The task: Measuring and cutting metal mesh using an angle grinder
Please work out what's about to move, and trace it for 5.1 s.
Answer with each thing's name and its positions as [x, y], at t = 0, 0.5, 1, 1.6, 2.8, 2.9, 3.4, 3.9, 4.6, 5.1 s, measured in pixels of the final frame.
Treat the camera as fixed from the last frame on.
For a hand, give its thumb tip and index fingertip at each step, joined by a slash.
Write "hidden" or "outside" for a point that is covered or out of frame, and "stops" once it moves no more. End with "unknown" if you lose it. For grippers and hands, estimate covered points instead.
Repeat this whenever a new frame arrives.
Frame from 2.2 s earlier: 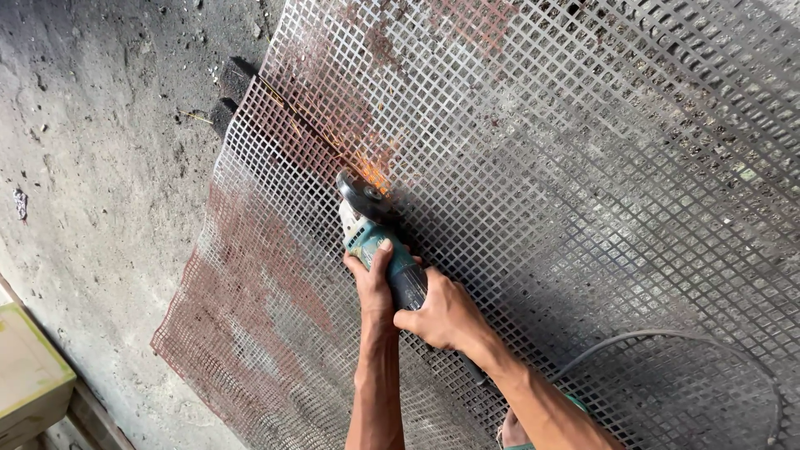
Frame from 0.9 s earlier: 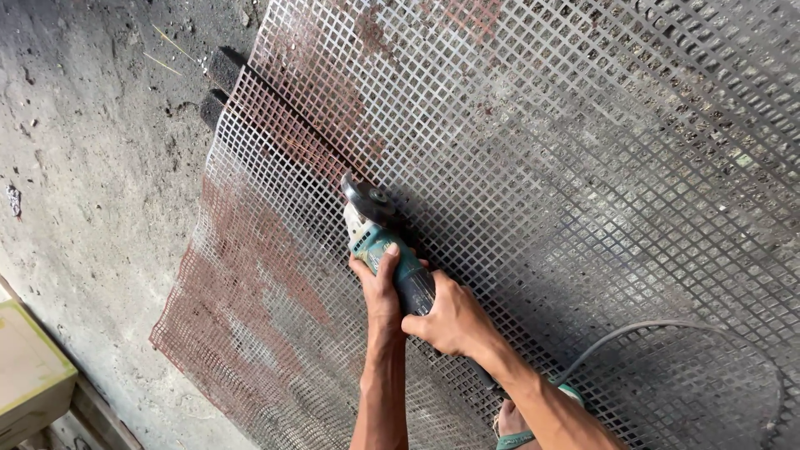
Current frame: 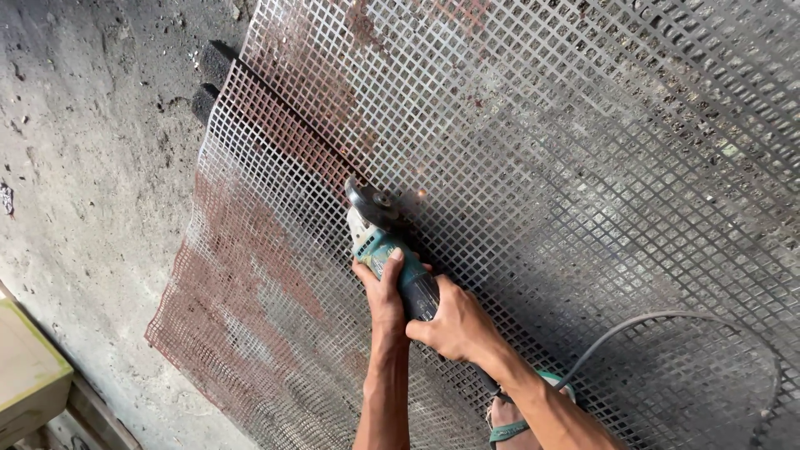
teal and black corded angle grinder: [388, 249] [389, 251] [391, 256] [395, 257] [401, 262] [401, 263] [401, 261] [406, 265] [412, 269] [415, 272]
left hand: [400, 248]/[368, 242] [401, 251]/[368, 246] [400, 256]/[370, 250] [406, 257]/[373, 250] [420, 258]/[380, 252] [422, 258]/[382, 252] [415, 258]/[382, 252] [421, 263]/[383, 256] [424, 277]/[392, 260] [426, 280]/[391, 261]
right hand: [412, 324]/[427, 304] [411, 327]/[428, 305] [416, 332]/[431, 310] [417, 333]/[436, 309] [422, 337]/[438, 316] [422, 337]/[438, 317] [424, 335]/[440, 315] [428, 342]/[444, 324] [443, 348]/[450, 325] [445, 349]/[452, 329]

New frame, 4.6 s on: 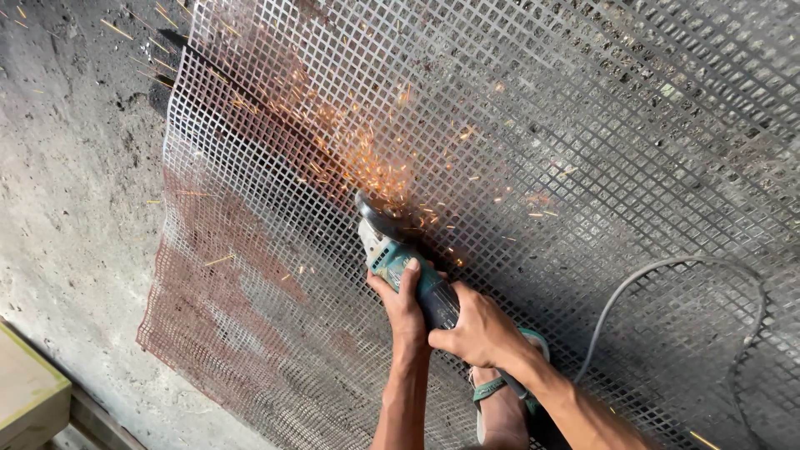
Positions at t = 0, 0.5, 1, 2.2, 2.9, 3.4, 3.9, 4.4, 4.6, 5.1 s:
teal and black corded angle grinder: [402, 261] [406, 263] [408, 266] [413, 270] [411, 270] [415, 272] [418, 276] [419, 278] [419, 278] [414, 273]
left hand: [414, 267]/[383, 254] [417, 270]/[383, 256] [421, 272]/[387, 258] [426, 276]/[394, 262] [423, 276]/[393, 263] [428, 280]/[394, 264] [430, 282]/[399, 267] [433, 284]/[400, 269] [433, 285]/[399, 268] [429, 274]/[392, 263]
right hand: [440, 336]/[447, 313] [443, 336]/[449, 316] [445, 341]/[448, 316] [450, 345]/[454, 308] [449, 345]/[456, 325] [453, 350]/[459, 323] [455, 352]/[462, 326] [458, 355]/[462, 327] [459, 354]/[462, 327] [447, 349]/[456, 319]

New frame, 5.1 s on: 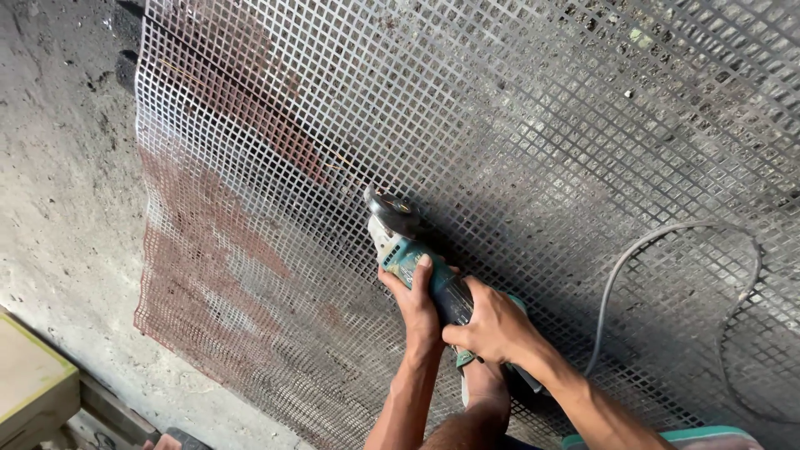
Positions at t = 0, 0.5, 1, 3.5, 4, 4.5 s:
teal and black corded angle grinder: [414, 259] [413, 252] [417, 261] [392, 239] [406, 301] [399, 222]
left hand: [428, 259]/[392, 250] [434, 247]/[389, 245] [431, 259]/[393, 253] [357, 222]/[367, 208] [372, 290]/[382, 281] [386, 204]/[385, 209]

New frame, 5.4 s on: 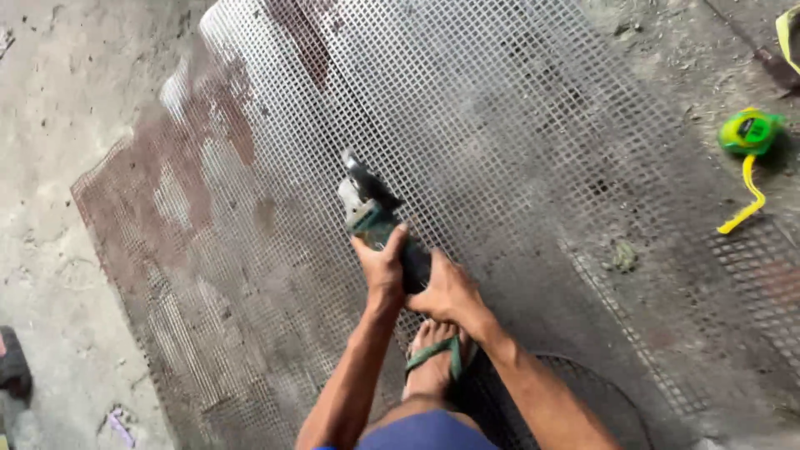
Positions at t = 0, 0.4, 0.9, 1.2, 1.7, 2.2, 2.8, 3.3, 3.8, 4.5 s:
teal and black corded angle grinder: [381, 228] [361, 254] [376, 236] [375, 225] [367, 192] [370, 185] stops
left hand: [407, 225]/[374, 225] [402, 254]/[348, 248] [403, 237]/[367, 225] [382, 213]/[368, 217] [369, 176]/[354, 184] [376, 173]/[359, 187] stops
right hand: [410, 301]/[427, 266] [373, 367]/[389, 306] [395, 321]/[407, 278] [384, 290]/[404, 259] [387, 251]/[399, 230] [389, 246]/[401, 227] [394, 242]/[401, 226] stops

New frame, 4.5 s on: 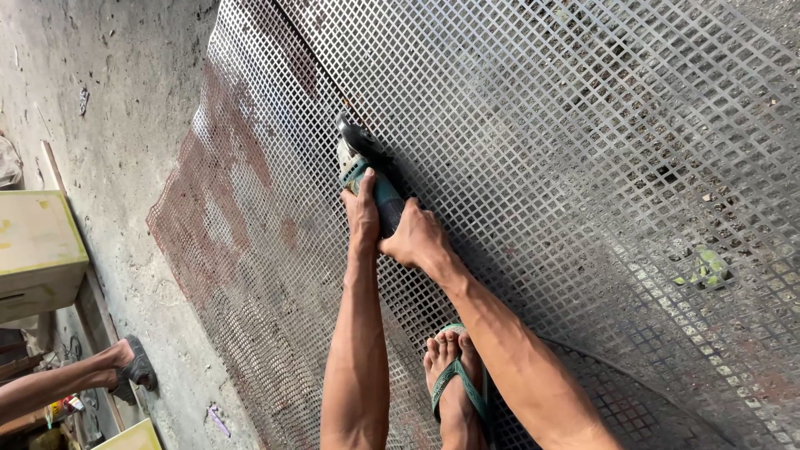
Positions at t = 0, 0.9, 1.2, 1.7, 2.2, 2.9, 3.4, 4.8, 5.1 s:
teal and black corded angle grinder: [370, 177] [370, 175] [370, 175] [373, 175] [374, 180] [377, 181] [376, 186] [384, 189] [386, 193]
left hand: [377, 167]/[365, 184] [377, 162]/[365, 182] [376, 161]/[364, 180] [380, 162]/[367, 181] [377, 168]/[366, 186] [382, 169]/[369, 188] [384, 173]/[369, 191] [391, 179]/[376, 197] [392, 182]/[377, 200]
right hand: [398, 240]/[403, 221] [391, 240]/[402, 220] [390, 239]/[404, 220] [386, 238]/[409, 216] [389, 243]/[410, 221] [391, 242]/[410, 223] [393, 246]/[414, 224] [404, 254]/[416, 235] [407, 258]/[418, 238]

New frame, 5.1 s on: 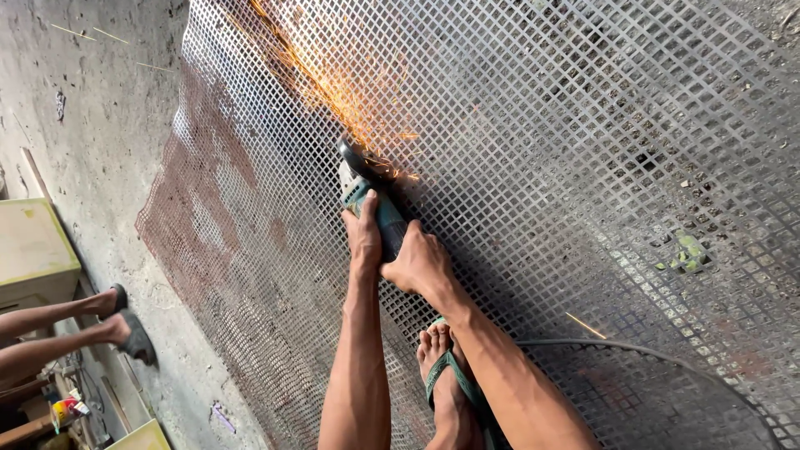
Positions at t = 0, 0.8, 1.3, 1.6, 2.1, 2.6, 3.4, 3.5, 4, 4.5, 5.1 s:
teal and black corded angle grinder: [372, 199] [371, 205] [373, 207] [372, 210] [378, 212] [379, 215] [381, 216] [380, 217] [385, 219] [389, 223] [394, 223]
left hand: [378, 187]/[366, 204] [378, 197]/[368, 214] [380, 201]/[369, 218] [382, 199]/[370, 217] [387, 201]/[374, 219] [387, 208]/[375, 224] [387, 209]/[374, 226] [389, 209]/[375, 225] [392, 211]/[379, 227] [396, 216]/[383, 233] [400, 216]/[386, 230]
right hand: [395, 264]/[406, 243] [399, 271]/[406, 252] [402, 276]/[407, 255] [402, 279]/[407, 257] [403, 280]/[410, 259] [402, 284]/[413, 263] [405, 285]/[416, 265] [406, 286]/[416, 266] [410, 289]/[422, 268] [414, 293]/[424, 272] [415, 297]/[427, 273]

